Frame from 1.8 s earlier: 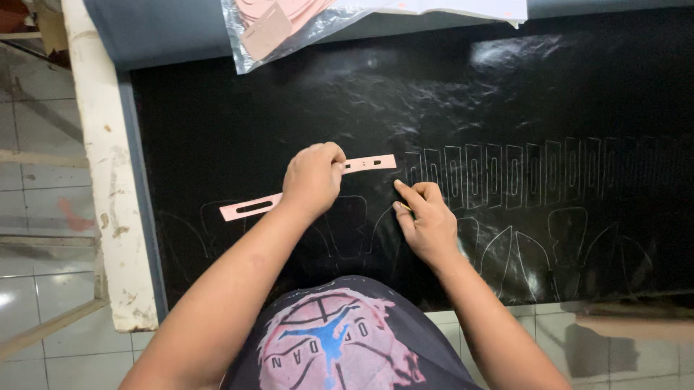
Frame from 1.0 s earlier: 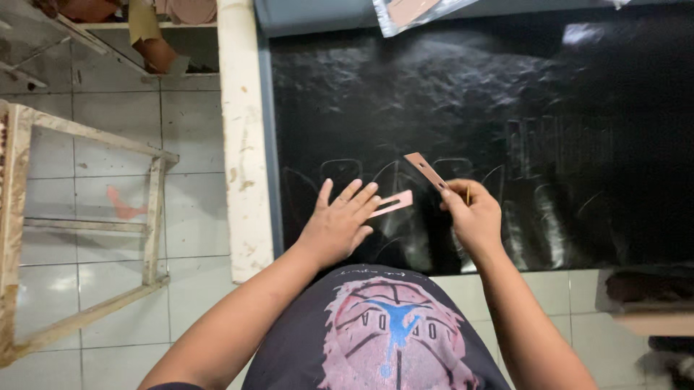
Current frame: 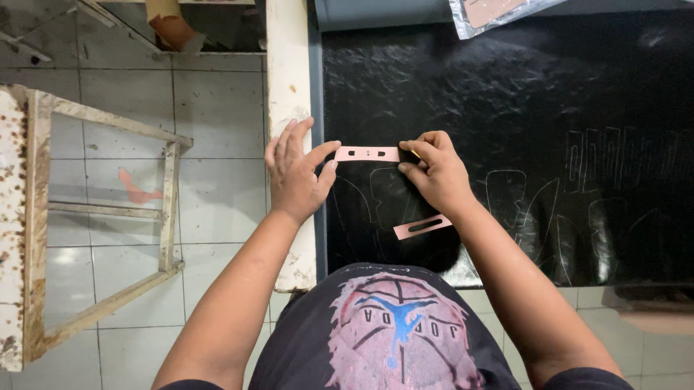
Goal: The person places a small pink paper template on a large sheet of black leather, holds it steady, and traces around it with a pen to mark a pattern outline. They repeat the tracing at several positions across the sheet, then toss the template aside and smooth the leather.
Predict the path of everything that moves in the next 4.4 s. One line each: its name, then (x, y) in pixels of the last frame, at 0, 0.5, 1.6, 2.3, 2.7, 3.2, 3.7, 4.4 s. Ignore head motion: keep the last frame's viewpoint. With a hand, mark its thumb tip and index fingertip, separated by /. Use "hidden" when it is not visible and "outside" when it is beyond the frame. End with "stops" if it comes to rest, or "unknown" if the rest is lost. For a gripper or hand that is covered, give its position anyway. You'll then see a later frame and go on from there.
pink paper template with two small holes: (368, 154) (365, 153) (364, 153) (363, 153) (363, 152) (362, 151) (361, 150) (345, 152)
thin gold marking pen: (415, 154) (406, 157) (410, 160) (407, 160) (405, 159) (406, 158) (387, 149) (357, 134)
right hand: (403, 166)/(404, 144) (397, 161)/(395, 143) (398, 161)/(396, 146) (395, 159)/(395, 146) (394, 158)/(394, 144) (393, 157)/(393, 143) (411, 124)/(406, 120) (349, 142)/(349, 138)

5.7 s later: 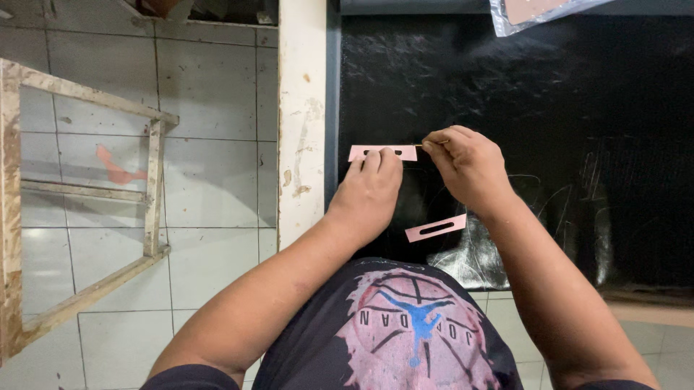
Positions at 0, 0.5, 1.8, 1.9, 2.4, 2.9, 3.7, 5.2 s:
pink paper template with two small holes: (383, 152) (406, 152) (410, 153) (394, 152) (388, 153) (388, 154) (385, 154) (366, 153)
thin gold marking pen: (421, 145) (425, 161) (431, 174) (453, 164) (433, 158) (428, 157) (420, 151) (390, 157)
left hand: (389, 187)/(391, 156) (405, 158)/(392, 170) (409, 158)/(393, 166) (401, 181)/(386, 177) (390, 204)/(396, 165) (391, 207)/(395, 167) (388, 207)/(391, 173) (386, 205)/(391, 175)
right hand: (426, 146)/(428, 141) (433, 166)/(436, 162) (419, 175)/(417, 171) (441, 164)/(437, 158) (419, 158)/(420, 153) (415, 156)/(419, 153) (401, 156)/(401, 151) (381, 158)/(380, 156)

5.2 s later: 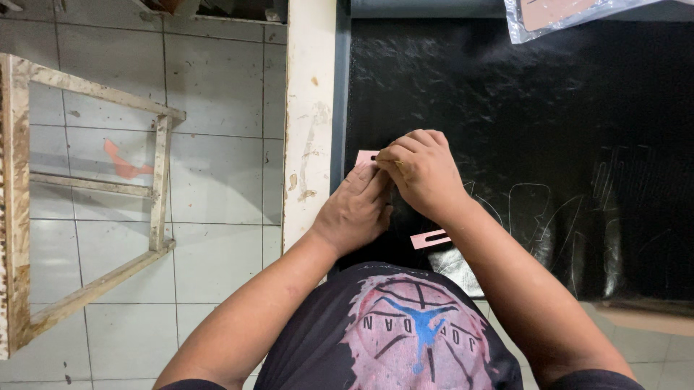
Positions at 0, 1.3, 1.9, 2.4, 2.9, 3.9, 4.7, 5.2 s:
pink paper template with two small holes: (369, 157) (396, 137) (400, 138) (404, 138) (403, 139) (375, 146) (409, 139) (439, 138)
thin gold marking pen: (393, 163) (437, 144) (441, 147) (443, 148) (445, 150) (391, 126) (440, 132) (455, 145)
left hand: (387, 210)/(393, 180) (361, 148)/(363, 130) (366, 147)/(369, 133) (369, 146)/(372, 132) (415, 181)/(416, 145) (424, 190)/(427, 146) (427, 187)/(428, 152) (445, 145)/(426, 153)
right hand: (383, 163)/(382, 161) (430, 146)/(432, 130) (440, 151)/(435, 131) (442, 153)/(438, 132) (442, 154)/(438, 133) (379, 140)/(379, 137) (438, 136)/(436, 130) (459, 152)/(458, 145)

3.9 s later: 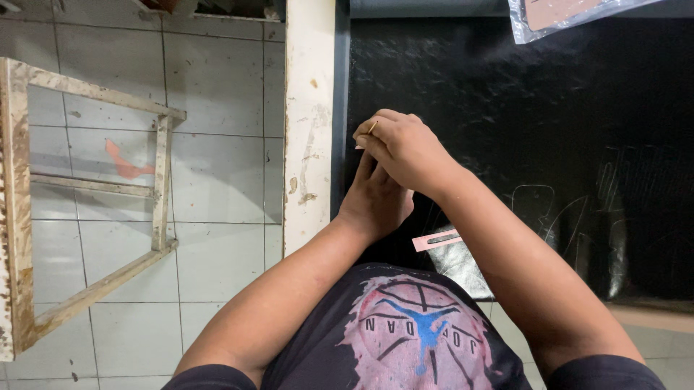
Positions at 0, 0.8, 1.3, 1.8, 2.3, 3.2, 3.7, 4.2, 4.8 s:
pink paper template with two small holes: (359, 146) (393, 139) (422, 138) (425, 138) (425, 144) (396, 140) (397, 140) (395, 141) (390, 142)
thin gold marking pen: (372, 127) (422, 132) (438, 145) (414, 151) (391, 157) (430, 144) (441, 149) (416, 151) (416, 144)
left hand: (409, 189)/(410, 146) (411, 188)/(411, 152) (427, 145)/(410, 153) (438, 115)/(419, 141) (444, 114)/(421, 147) (408, 196)/(410, 153) (405, 194)/(410, 153) (405, 193)/(408, 165) (406, 193)/(409, 161)
right hand: (360, 141)/(361, 138) (420, 137)/(417, 131) (441, 152)/(441, 145) (417, 157)/(418, 149) (381, 164)/(377, 154) (429, 146)/(428, 138) (424, 147)/(427, 142) (412, 152)/(413, 147) (406, 145)/(407, 141)

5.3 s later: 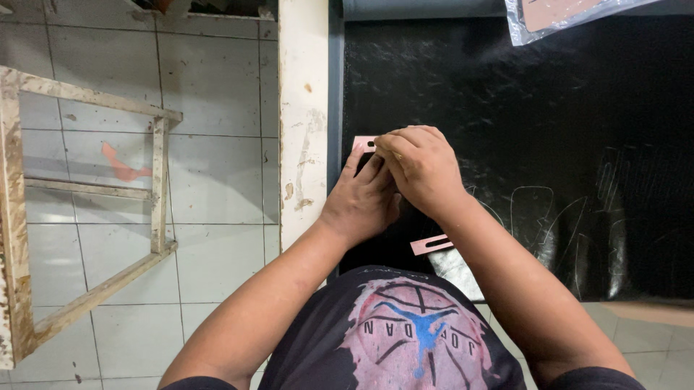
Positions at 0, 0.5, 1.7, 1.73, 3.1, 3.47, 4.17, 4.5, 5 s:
pink paper template with two small holes: (367, 143) (388, 142) (453, 157) (451, 157) (447, 164) stops
thin gold marking pen: (388, 153) (416, 120) (506, 154) (504, 154) (494, 175) stops
left hand: (395, 196)/(402, 160) (396, 195)/(401, 157) (405, 173)/(400, 148) (408, 173)/(404, 149) (409, 172)/(416, 165) (416, 172)/(415, 163) (462, 224)/(458, 178) stops
right hand: (381, 150)/(380, 144) (416, 135)/(403, 118) (489, 157)/(487, 150) (487, 156)/(485, 150) (478, 177)/(479, 159) stops

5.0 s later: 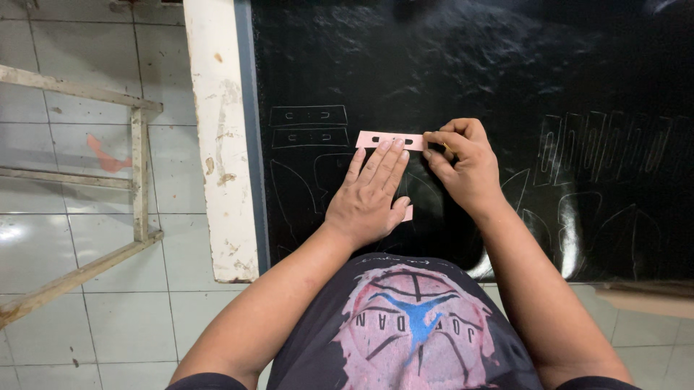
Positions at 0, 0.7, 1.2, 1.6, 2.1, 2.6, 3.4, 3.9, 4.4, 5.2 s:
pink paper template with two small holes: (391, 141) (387, 138) (364, 143) (371, 139) (396, 139) (407, 140) (425, 143) (412, 142) (394, 141) (395, 142)
thin gold marking pen: (439, 151) hidden hidden (373, 129) (435, 135) (434, 152) (396, 159) (465, 158) (419, 142) (423, 148)
left hand: (408, 203)/(404, 154) (409, 203)/(408, 150) (410, 206)/(409, 155) (410, 203)/(409, 159) (413, 179)/(405, 158) (433, 132)/(413, 133) (442, 111)/(421, 153) (416, 171)/(404, 161) (395, 194)/(404, 152) (396, 191)/(404, 151)
right hand: (427, 155)/(427, 135) (395, 129)/(391, 123) (365, 138)/(367, 137) (376, 133)/(374, 129) (441, 138)/(441, 132) (440, 159)/(442, 151) (381, 162)/(376, 152) (445, 155)/(439, 152) (423, 148)/(422, 138) (421, 151)/(424, 147)

